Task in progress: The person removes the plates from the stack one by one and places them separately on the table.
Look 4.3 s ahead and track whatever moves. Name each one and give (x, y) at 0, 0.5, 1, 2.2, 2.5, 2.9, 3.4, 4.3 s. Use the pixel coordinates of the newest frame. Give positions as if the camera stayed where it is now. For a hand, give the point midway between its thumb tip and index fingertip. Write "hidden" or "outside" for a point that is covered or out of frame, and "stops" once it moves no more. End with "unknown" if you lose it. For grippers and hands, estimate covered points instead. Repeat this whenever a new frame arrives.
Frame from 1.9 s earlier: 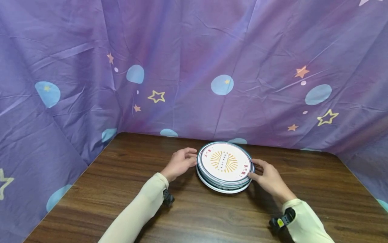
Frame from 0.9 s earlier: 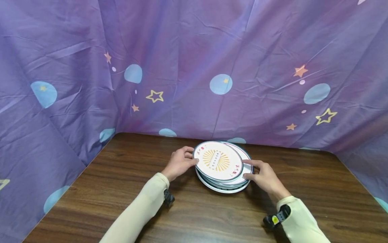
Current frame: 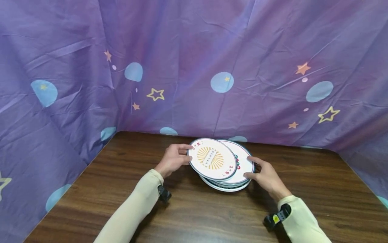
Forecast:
white plate with orange sunburst: (212, 159) (201, 154) (190, 151) (165, 148) (159, 149) (153, 149) (142, 148) (137, 147)
left hand: (198, 153) (187, 149) (176, 147) (154, 149) (149, 150) (142, 150) (133, 150) (126, 151)

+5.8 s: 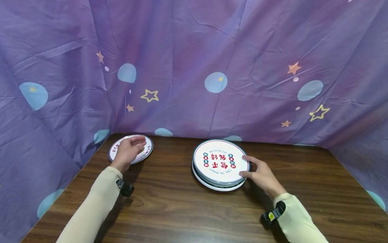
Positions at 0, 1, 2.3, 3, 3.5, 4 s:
white plate with red characters: (220, 161) (220, 161) (213, 161) (186, 154) (169, 154) (166, 158)
left hand: (152, 142) (197, 153) (199, 156) (172, 152) (156, 153) (153, 154)

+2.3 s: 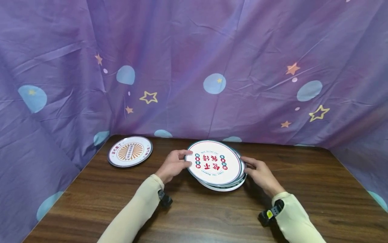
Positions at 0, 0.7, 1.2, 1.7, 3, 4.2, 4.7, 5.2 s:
white plate with red characters: (213, 162) (185, 155) (168, 155) (165, 159) (173, 160) stops
left hand: (198, 158) (171, 153) (156, 154) (153, 156) (160, 157) (162, 154) (180, 148) (198, 149)
right hand: (246, 162) (246, 162) (246, 163) (246, 163) (252, 162) stops

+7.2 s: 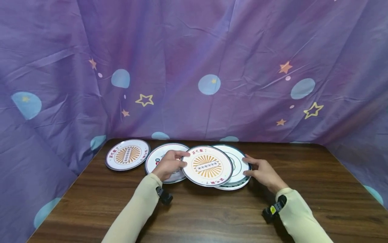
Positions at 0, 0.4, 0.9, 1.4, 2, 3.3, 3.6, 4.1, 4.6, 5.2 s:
white plate with orange sunburst: (207, 166) (192, 166) (176, 165) (161, 164) (140, 172) (116, 195) stops
left hand: (194, 160) (180, 159) (165, 159) (150, 159) (130, 165) (110, 182) (111, 184) (108, 182) (110, 175) (149, 153)

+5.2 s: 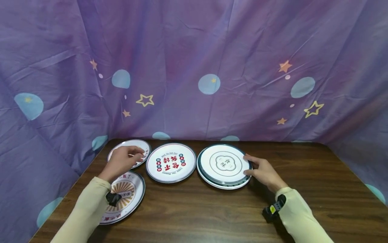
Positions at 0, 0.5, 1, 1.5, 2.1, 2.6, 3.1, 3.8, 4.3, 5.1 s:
white plate with flower outline: (226, 163) (226, 163) (226, 163) (226, 163) (226, 163) (229, 163) (237, 164) (249, 164) (257, 162) (276, 161)
left hand: (150, 153) (177, 149) (202, 156) (204, 158) (205, 159) (206, 159) (209, 161) stops
right hand: (248, 163) (248, 163) (248, 163) (248, 163) (249, 162) (249, 163) (258, 161) (271, 163) (279, 163) (301, 165)

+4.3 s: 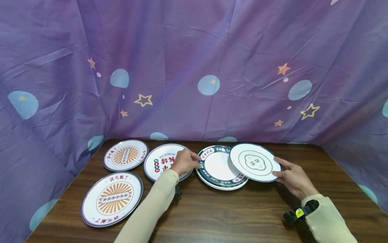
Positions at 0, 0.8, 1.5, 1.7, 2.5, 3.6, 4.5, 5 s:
white plate with flower outline: (255, 163) (274, 162) (268, 160) stops
plate with green lettered rim: (222, 165) (222, 165) (222, 165) (222, 165) (222, 165) (229, 165) (233, 166) (244, 168)
right hand: (276, 164) (297, 166) (291, 165) unknown

